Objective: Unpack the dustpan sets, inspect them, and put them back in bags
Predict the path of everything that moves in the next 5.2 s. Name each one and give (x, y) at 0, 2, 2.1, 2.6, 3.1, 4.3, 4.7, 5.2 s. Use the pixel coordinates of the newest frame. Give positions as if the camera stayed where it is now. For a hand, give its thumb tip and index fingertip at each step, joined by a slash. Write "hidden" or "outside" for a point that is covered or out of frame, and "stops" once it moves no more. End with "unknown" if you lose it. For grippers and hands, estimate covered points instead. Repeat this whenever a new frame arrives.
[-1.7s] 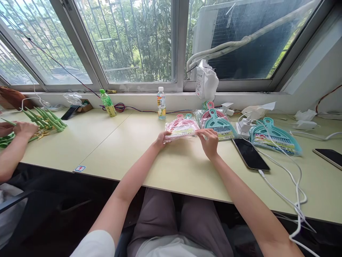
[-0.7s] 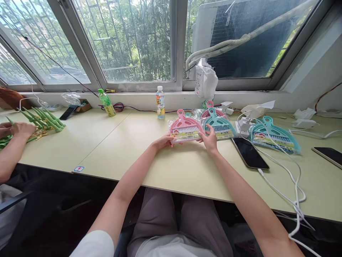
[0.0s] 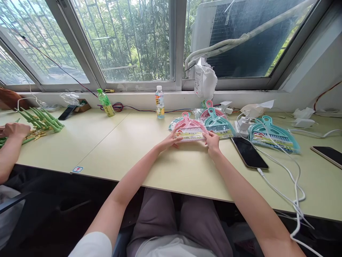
colorful paper label card: (190, 135) (185, 138) (185, 138) (184, 137) stops
right hand: (203, 133)/(203, 131) (198, 137)/(198, 135) (200, 136)/(199, 135) (195, 138)/(199, 128) (194, 139)/(195, 129) (203, 132)/(199, 131) (200, 134)/(195, 134) (196, 137)/(193, 133)

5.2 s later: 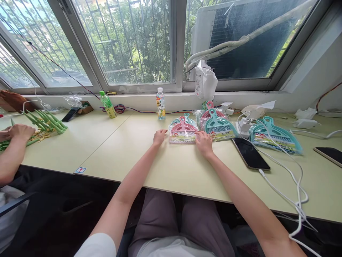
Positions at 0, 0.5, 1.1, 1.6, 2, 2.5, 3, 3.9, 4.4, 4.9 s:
pink dustpan: (183, 131) (183, 132) (183, 131) (181, 129) (181, 129) (185, 132) (184, 135) (179, 142) (183, 138) (183, 137)
pink hand brush with white bristles: (183, 131) (183, 131) (183, 129) (181, 127) (181, 127) (184, 131) (184, 134) (179, 141) (183, 137) (183, 136)
clear plastic bag: (183, 133) (183, 133) (183, 134) (181, 132) (181, 132) (184, 133) (181, 134) (171, 140) (158, 133) (133, 131)
colorful paper label card: (183, 138) (183, 138) (185, 139) (183, 136) (184, 136) (191, 138) (190, 141) (187, 145) (190, 142) (189, 140)
left hand: (165, 131)/(168, 133) (173, 132)/(172, 132) (177, 133)/(179, 131) (174, 131)/(176, 129) (174, 131)/(175, 128) (177, 132)/(180, 130) (168, 126)/(171, 132) (171, 130)/(169, 131) (148, 127)/(149, 127) (144, 126)/(137, 123)
right hand: (197, 138)/(194, 134) (199, 140)/(194, 132) (199, 134)/(194, 129) (192, 137)/(189, 138) (190, 138)/(190, 143) (196, 133)/(200, 131) (194, 134)/(199, 130) (191, 137)/(193, 132) (194, 135)/(197, 130) (194, 134)/(198, 130)

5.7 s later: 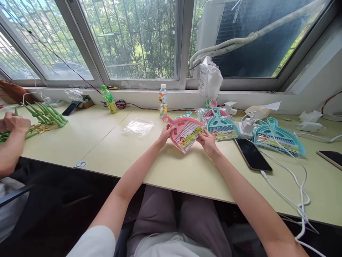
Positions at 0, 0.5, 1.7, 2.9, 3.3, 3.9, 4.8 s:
pink dustpan: (183, 132) (175, 129) (189, 147) (190, 146) (193, 148) (195, 147) (198, 144)
pink hand brush with white bristles: (183, 130) (176, 130) (188, 149) (190, 148) (193, 150) stops
colorful paper label card: (191, 137) (204, 147) hidden (210, 162) stops
left hand: (176, 126)/(175, 124) (165, 121)/(166, 121) (185, 132)/(187, 134) (185, 131)/(187, 134) (188, 132)/(189, 134) (187, 132)/(188, 136) (185, 131)/(188, 131)
right hand: (198, 133)/(199, 129) (202, 139)/(200, 135) (186, 139)/(190, 141) (188, 138)/(190, 138) (190, 139)/(192, 138) (191, 139)/(194, 140) (190, 138)/(193, 137)

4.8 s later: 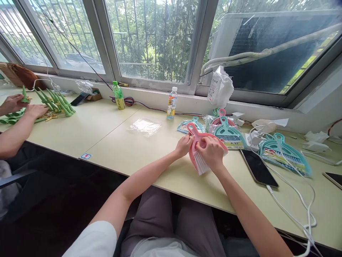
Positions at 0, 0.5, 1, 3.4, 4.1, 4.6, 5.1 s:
pink dustpan: (206, 150) (204, 151) hidden (181, 152) (192, 164) (189, 165) (195, 166)
pink hand brush with white bristles: (200, 153) (203, 155) (210, 155) (209, 153) (199, 161) (194, 164) (196, 165)
right hand: (199, 142)/(200, 142) (201, 144)/(202, 143) (211, 138)/(210, 143) (207, 144)/(209, 146) (197, 149)/(199, 151) (194, 150)/(198, 152) (195, 146)/(197, 142)

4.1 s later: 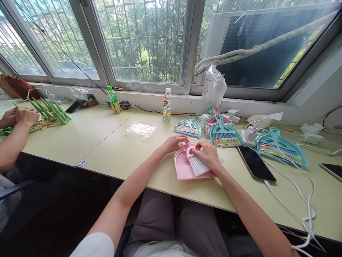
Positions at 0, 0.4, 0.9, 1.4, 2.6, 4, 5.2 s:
pink dustpan: (190, 165) (187, 165) (193, 166) (195, 168) (198, 170) hidden (188, 137)
pink hand brush with white bristles: (196, 161) (192, 165) (193, 165) (194, 167) (198, 169) hidden (188, 136)
colorful paper label card: (221, 159) (221, 159) (221, 159) (221, 159) (221, 159) (221, 159) (190, 145)
right hand: (194, 149)/(196, 151) (191, 151)/(195, 152) (192, 146)/(193, 142) (190, 148)/(190, 154) (191, 151)/(193, 155) (200, 150)/(195, 143) (198, 139)/(199, 137)

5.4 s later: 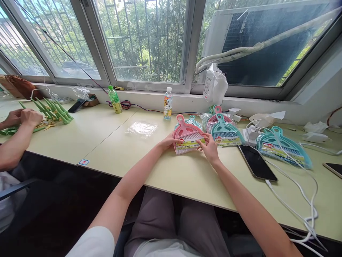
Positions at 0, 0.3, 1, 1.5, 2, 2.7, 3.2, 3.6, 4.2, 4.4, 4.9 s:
left hand: (185, 143)/(187, 129) (184, 138)/(184, 127) (185, 134)/(184, 129) (186, 136)/(184, 129) (186, 139)/(186, 129) stops
right hand: (196, 139)/(201, 134) (200, 138)/(209, 131) (191, 143)/(194, 142) stops

